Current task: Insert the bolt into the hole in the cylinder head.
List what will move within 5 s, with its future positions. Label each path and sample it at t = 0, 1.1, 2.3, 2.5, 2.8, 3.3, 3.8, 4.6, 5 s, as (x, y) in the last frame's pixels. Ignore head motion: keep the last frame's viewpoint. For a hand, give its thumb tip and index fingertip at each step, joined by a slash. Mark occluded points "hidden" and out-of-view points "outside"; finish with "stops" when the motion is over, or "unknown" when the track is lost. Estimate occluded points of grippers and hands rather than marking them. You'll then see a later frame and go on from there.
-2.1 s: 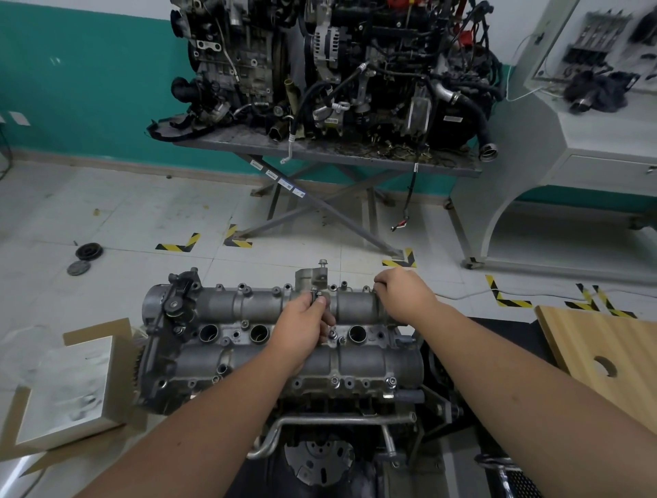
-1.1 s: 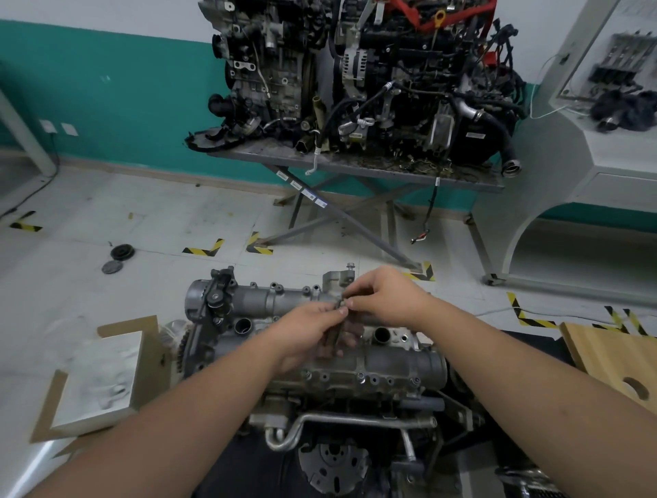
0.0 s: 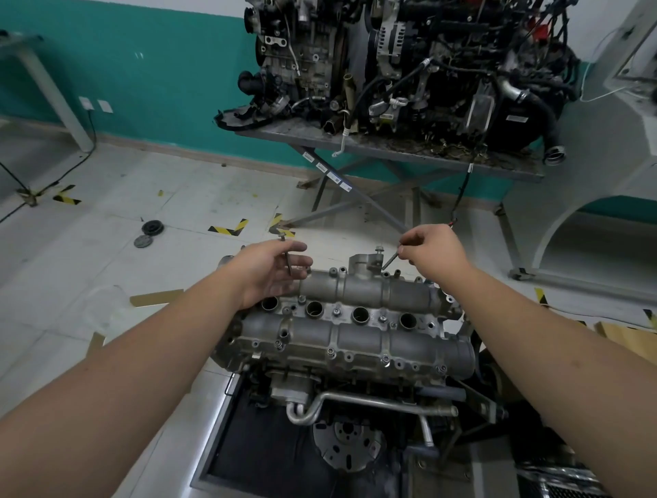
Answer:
long steel bolt: (286, 256) (343, 279) (336, 280) (336, 279) (347, 283) (354, 247) (341, 261) (336, 273) (337, 272)
left hand: (292, 243)/(305, 250) (350, 288)/(358, 295) (344, 284)/(352, 291) (344, 285)/(352, 293) (351, 286)/(358, 298) (362, 305)/(354, 284) (361, 308)/(360, 297) stops
right hand: (399, 250)/(397, 245) (395, 270)/(386, 275) (388, 279)/(389, 270) (395, 277)/(394, 271) (355, 262)/(350, 253) (359, 229)/(356, 228) (341, 245)/(340, 244) (332, 259)/(351, 262) (340, 260)/(345, 265)

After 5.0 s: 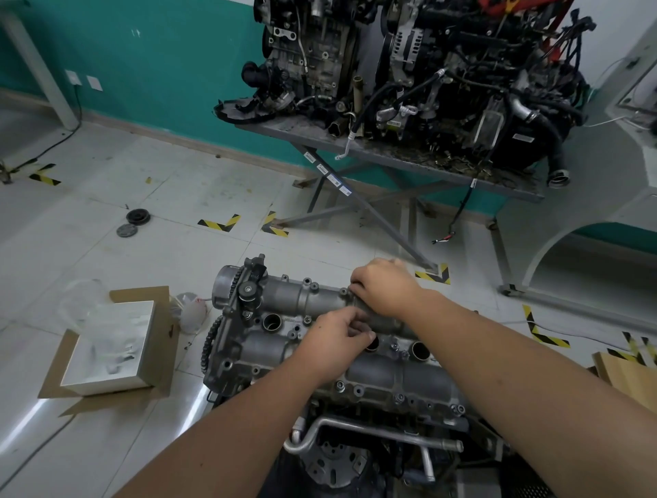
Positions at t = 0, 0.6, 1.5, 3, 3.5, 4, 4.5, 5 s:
left hand: (371, 333)/(372, 325) (370, 332)/(370, 324) (365, 364)/(371, 346) (367, 361)/(366, 341) (371, 359)/(367, 342) (399, 373)/(387, 355) (395, 379)/(386, 350) (479, 377)/(460, 373)
right hand: (350, 279)/(355, 284) (374, 277)/(372, 280) (436, 363)/(440, 391) (457, 308)/(449, 310) (467, 303)/(462, 302) (465, 373)/(470, 396) (463, 380)/(463, 396) (508, 408)/(493, 396)

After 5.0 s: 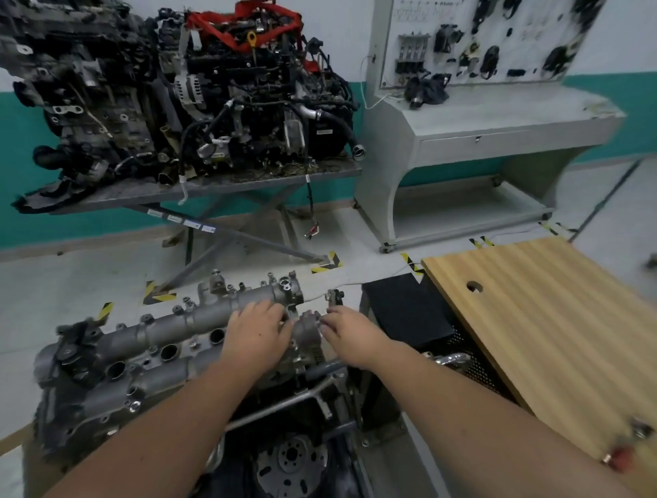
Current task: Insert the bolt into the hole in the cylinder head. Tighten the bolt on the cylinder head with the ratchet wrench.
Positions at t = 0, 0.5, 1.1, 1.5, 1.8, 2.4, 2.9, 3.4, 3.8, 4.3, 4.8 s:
red-handled ratchet wrench: hidden (625, 449) (625, 449) (625, 449) (632, 443) (591, 343) (351, 219) (176, 211) (159, 205) (200, 223) (221, 224)
steel socket extension bar: hidden (609, 440) (609, 440) (609, 440) (608, 428) (544, 296) (300, 212) (153, 239) (151, 244) (188, 262) (203, 267)
left hand: (293, 314)/(285, 320) (472, 377)/(461, 371) (613, 431)/(612, 428) (617, 452)/(609, 440) (614, 450)/(608, 437) (562, 301)/(558, 327) (301, 218)/(306, 267) (119, 253)/(113, 311) (127, 256)/(122, 298) (169, 269)/(166, 304) (181, 276)/(190, 314)
right hand: (321, 324)/(319, 323) (486, 385)/(483, 398) outside (641, 462)/(646, 463) (630, 446)/(639, 450) (592, 324)/(600, 309) (340, 209)/(340, 170) (185, 218)/(112, 195) (169, 210)/(100, 197) (212, 227)/(147, 219) (217, 202)/(221, 228)

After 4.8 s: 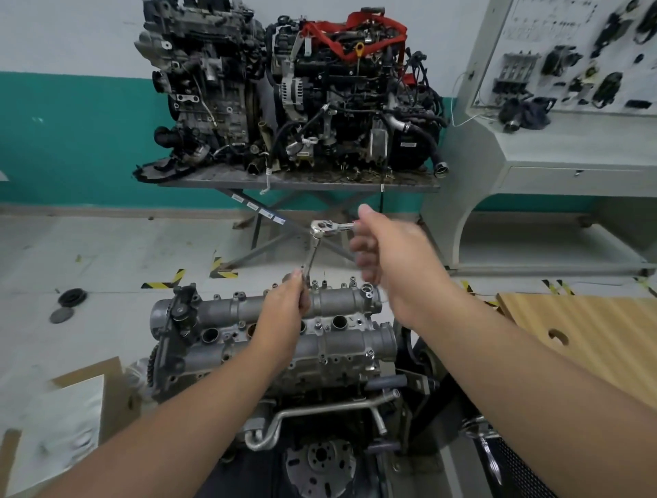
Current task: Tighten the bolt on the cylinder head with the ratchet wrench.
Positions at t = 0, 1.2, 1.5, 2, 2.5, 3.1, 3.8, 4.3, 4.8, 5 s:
red-handled ratchet wrench: (347, 227) (376, 224) (372, 235) (370, 241) (353, 250) (414, 293) (359, 249) (385, 331) (343, 318) (336, 312)
steel socket extension bar: (310, 261) (384, 299) (373, 311) (376, 317) (370, 324) (367, 313) (367, 318) (369, 326) (371, 335) (369, 332)
left hand: (299, 267)/(299, 303) (376, 315)/(380, 317) (362, 321)/(367, 321) (365, 330)/(371, 328) (379, 343)/(358, 358) (378, 345)/(361, 355) (372, 355)/(368, 352) (371, 357)/(370, 347) (372, 350)/(367, 346) (376, 350)/(366, 351)
right hand: (357, 207)/(350, 232) (381, 238)/(376, 235) (379, 248)/(374, 245) (380, 256)/(372, 249) (360, 264)/(355, 261) (379, 269)/(366, 250) (363, 264)/(357, 274) (364, 278)/(354, 264) (370, 296)/(355, 277) (362, 292)/(352, 274)

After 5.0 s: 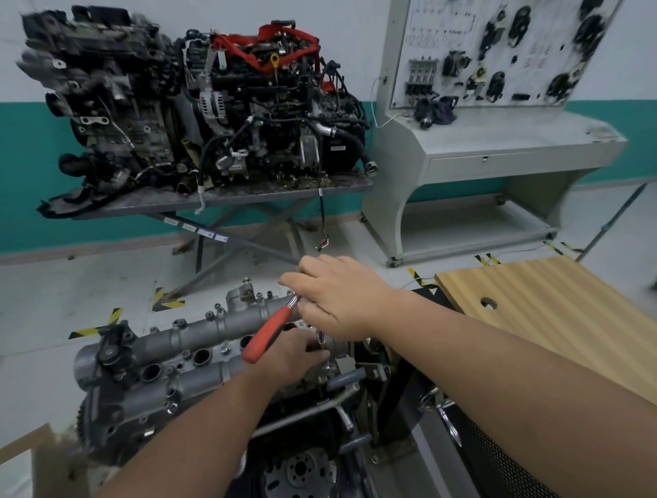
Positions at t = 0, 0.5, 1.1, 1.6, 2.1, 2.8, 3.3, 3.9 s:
red-handled ratchet wrench: (277, 320) (283, 260) (360, 266) (365, 294) (262, 306) (283, 256) (366, 277) (269, 314)
steel socket extension bar: (320, 334) (323, 323) (321, 318) (320, 316) (320, 318) (319, 320) (320, 315) hidden
left hand: (327, 349)/(319, 353) (331, 344)/(308, 359) (330, 345)/(316, 359) (329, 347)/(326, 357) (328, 347)/(333, 338) (327, 347)/(308, 362) (331, 345)/(323, 357) (327, 349)/(328, 346)
right hand: (297, 295)/(287, 279) (300, 263)/(304, 285) (322, 259)/(314, 252) (319, 264)/(323, 234) (284, 295)/(293, 274) (291, 269)/(287, 281) (324, 254)/(310, 245) (305, 292)/(294, 277)

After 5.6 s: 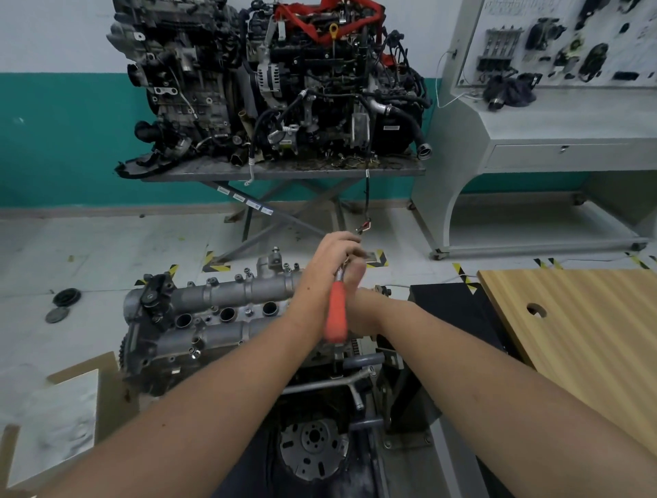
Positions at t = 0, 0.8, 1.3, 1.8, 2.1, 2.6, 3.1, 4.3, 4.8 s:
red-handled ratchet wrench: (338, 298) (323, 231) (394, 298) (296, 283) (308, 234) (383, 245) (338, 296) (390, 251) (337, 300)
steel socket extension bar: hidden (335, 295) (340, 289) (344, 284) (336, 287) (336, 299) hidden (339, 303) hidden
left hand: (362, 252)/(371, 258) (343, 246)/(346, 261) (397, 280)/(359, 275) (336, 241)/(365, 248) (329, 230)/(338, 246) (373, 246)/(351, 253) (355, 230)/(365, 248) (381, 256)/(359, 265) (360, 245)/(365, 234)
right hand: (338, 315)/(337, 312) (327, 321)/(346, 322) (333, 310)/(339, 302) (338, 312)/(344, 319) (330, 314)/(349, 321) (336, 310)/(354, 321) (335, 302)/(339, 307) (332, 313)/(350, 322) (339, 311)/(333, 306)

